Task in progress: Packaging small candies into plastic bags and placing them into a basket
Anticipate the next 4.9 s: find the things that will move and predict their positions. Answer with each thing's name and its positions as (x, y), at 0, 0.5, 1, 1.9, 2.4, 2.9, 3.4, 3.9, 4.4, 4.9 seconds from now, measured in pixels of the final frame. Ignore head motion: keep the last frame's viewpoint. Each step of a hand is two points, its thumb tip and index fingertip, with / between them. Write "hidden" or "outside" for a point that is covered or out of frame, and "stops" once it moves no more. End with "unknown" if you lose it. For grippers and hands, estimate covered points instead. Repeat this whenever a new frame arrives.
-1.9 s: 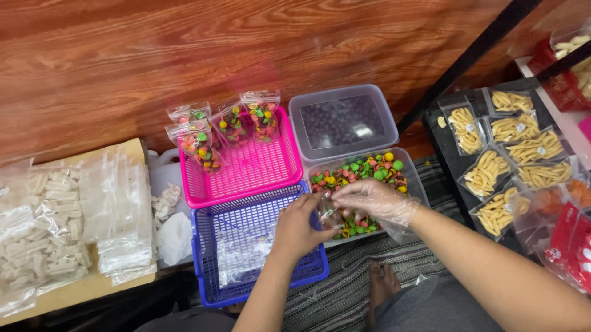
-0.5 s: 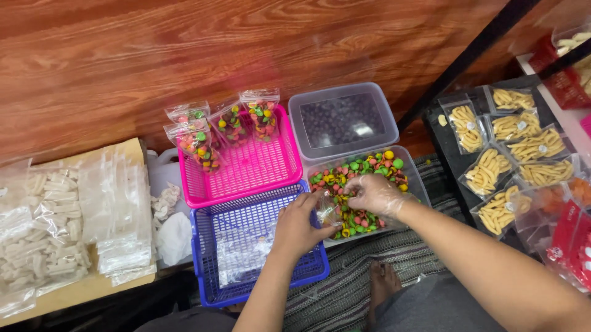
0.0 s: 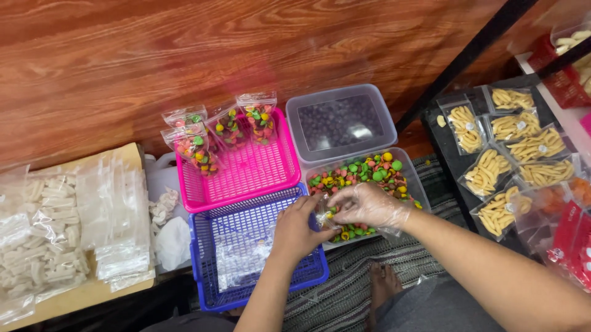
right hand: (337, 219)/(329, 206) (351, 205)/(340, 182) (341, 205)/(334, 191) (344, 205)/(334, 197) (340, 204)/(336, 193) (326, 205)/(326, 191) (341, 213)/(330, 197) (341, 204)/(328, 192) (338, 212)/(327, 211) (324, 245)/(323, 237)

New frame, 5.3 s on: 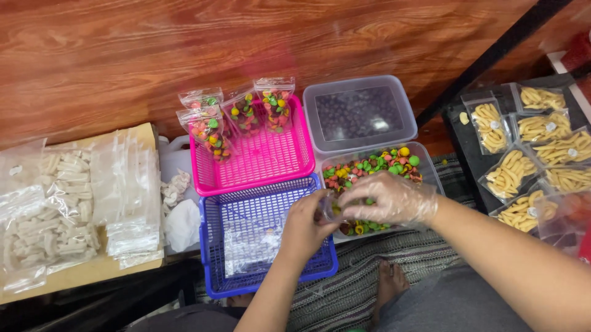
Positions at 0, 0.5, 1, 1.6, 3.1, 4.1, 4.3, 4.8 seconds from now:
small clear zip bag of colorful candies: (328, 208) (323, 211) (320, 209) (315, 213) (319, 214) (355, 199) stops
left hand: (342, 224)/(330, 192) (335, 226)/(322, 192) (331, 228)/(318, 191) (329, 226)/(310, 192) (343, 232)/(318, 194) (368, 221)/(349, 178) stops
right hand: (343, 211)/(337, 206) (354, 195)/(337, 170) (349, 187)/(344, 178) (353, 182)/(347, 172) (345, 199)/(345, 189) (367, 190)/(359, 183) (368, 189)/(357, 183) (373, 191)/(356, 178)

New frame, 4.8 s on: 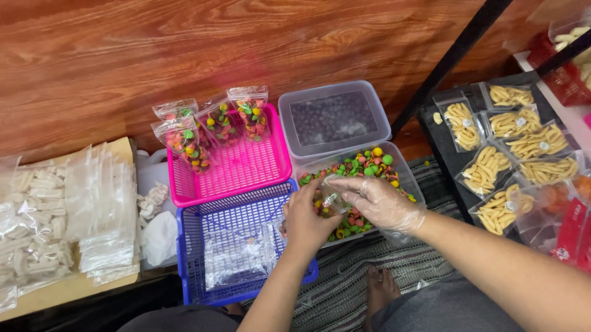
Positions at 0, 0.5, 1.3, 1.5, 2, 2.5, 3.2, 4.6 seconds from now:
small clear zip bag of colorful candies: (330, 200) (328, 195) (306, 211) (304, 215) (298, 221) (298, 226) (280, 205) (260, 193)
left hand: (344, 220)/(324, 181) (346, 213)/(323, 175) (317, 241)/(302, 187) (315, 245)/(304, 200) (301, 252)/(293, 216) (300, 258)/(295, 232) (263, 217)/(256, 204) (244, 215)/(213, 204)
right hand: (344, 193)/(328, 181) (344, 194)/(331, 149) (328, 207)/(306, 201) (321, 208)/(304, 202) (306, 214)/(293, 208) (305, 201)/(298, 203) (295, 188)/(295, 186) (266, 181)/(262, 170)

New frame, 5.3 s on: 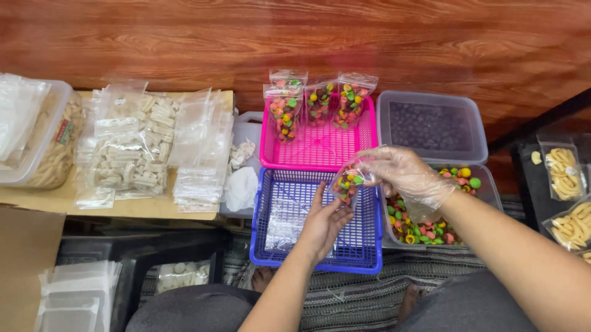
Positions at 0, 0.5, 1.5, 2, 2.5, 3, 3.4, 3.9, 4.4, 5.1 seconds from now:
small clear zip bag of colorful candies: (353, 178) (362, 171) (362, 174) (362, 180) (359, 186) (359, 185) (359, 181) (354, 188) (364, 188) (372, 194)
left hand: (339, 198)/(322, 181) (350, 204)/(316, 179) (334, 192)/(323, 175) (342, 199)/(312, 178) (346, 206)/(317, 182) (340, 203)/(330, 184) (332, 190)/(323, 175) (335, 195)/(307, 176) (343, 192)/(337, 179) (348, 200)/(344, 193)
right hand: (364, 164)/(357, 151) (377, 159)/(374, 149) (382, 155)/(378, 155) (371, 169)/(370, 161) (369, 177)/(367, 162) (370, 175)/(367, 163) (374, 184)/(369, 173) (368, 196)/(355, 171) (376, 183)/(371, 167) (381, 186)/(381, 192)

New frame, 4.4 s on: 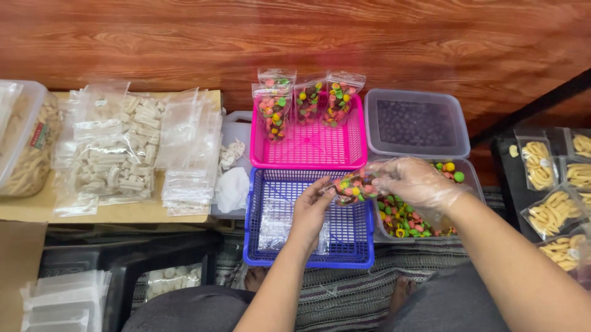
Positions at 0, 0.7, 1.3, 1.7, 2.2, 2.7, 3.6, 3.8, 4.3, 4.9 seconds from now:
small clear zip bag of colorful candies: (356, 185) (364, 190) (369, 201) (365, 191) (370, 182) (372, 175) stops
left hand: (336, 189)/(329, 176) (340, 197)/(336, 190) (359, 220)/(363, 195) (362, 217)/(349, 183) (356, 203)/(328, 177) (345, 194)/(343, 188) (334, 188)/(338, 189) (334, 189)/(336, 189) (336, 191)/(339, 193) (333, 186)/(339, 188)
right hand: (369, 180)/(363, 164) (374, 183)/(374, 189) (379, 196)/(376, 198) (391, 170)/(385, 176) (391, 163)/(384, 169) (386, 156)/(385, 167) (385, 155)/(379, 160) (387, 151)/(373, 157) (387, 158)/(378, 162) (386, 156)/(377, 161)

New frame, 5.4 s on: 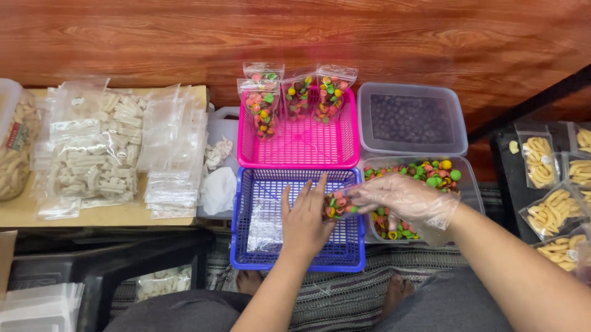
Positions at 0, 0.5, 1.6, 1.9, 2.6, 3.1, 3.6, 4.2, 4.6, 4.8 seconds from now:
small clear zip bag of colorful candies: (341, 203) (348, 200) (394, 200) (379, 193) (361, 204) (357, 211) (363, 202) (362, 187) (371, 189) (371, 190)
left hand: (333, 217)/(324, 175) (350, 224)/(334, 179) (417, 234)/(410, 174) (397, 232)/(393, 187) (378, 234)/(356, 194) (363, 243)/(353, 201) (375, 230)/(365, 191) (373, 208)/(359, 172) (384, 212)/(367, 175) (383, 213)/(369, 176)
right hand: (355, 191)/(346, 195) (345, 210)/(336, 207) (402, 211)/(397, 215) (436, 180)/(425, 166) (378, 226)/(364, 199) (378, 220)/(365, 209) (377, 219)/(371, 212) (395, 198)/(389, 193) (379, 188)/(378, 172) (380, 179)/(374, 165)

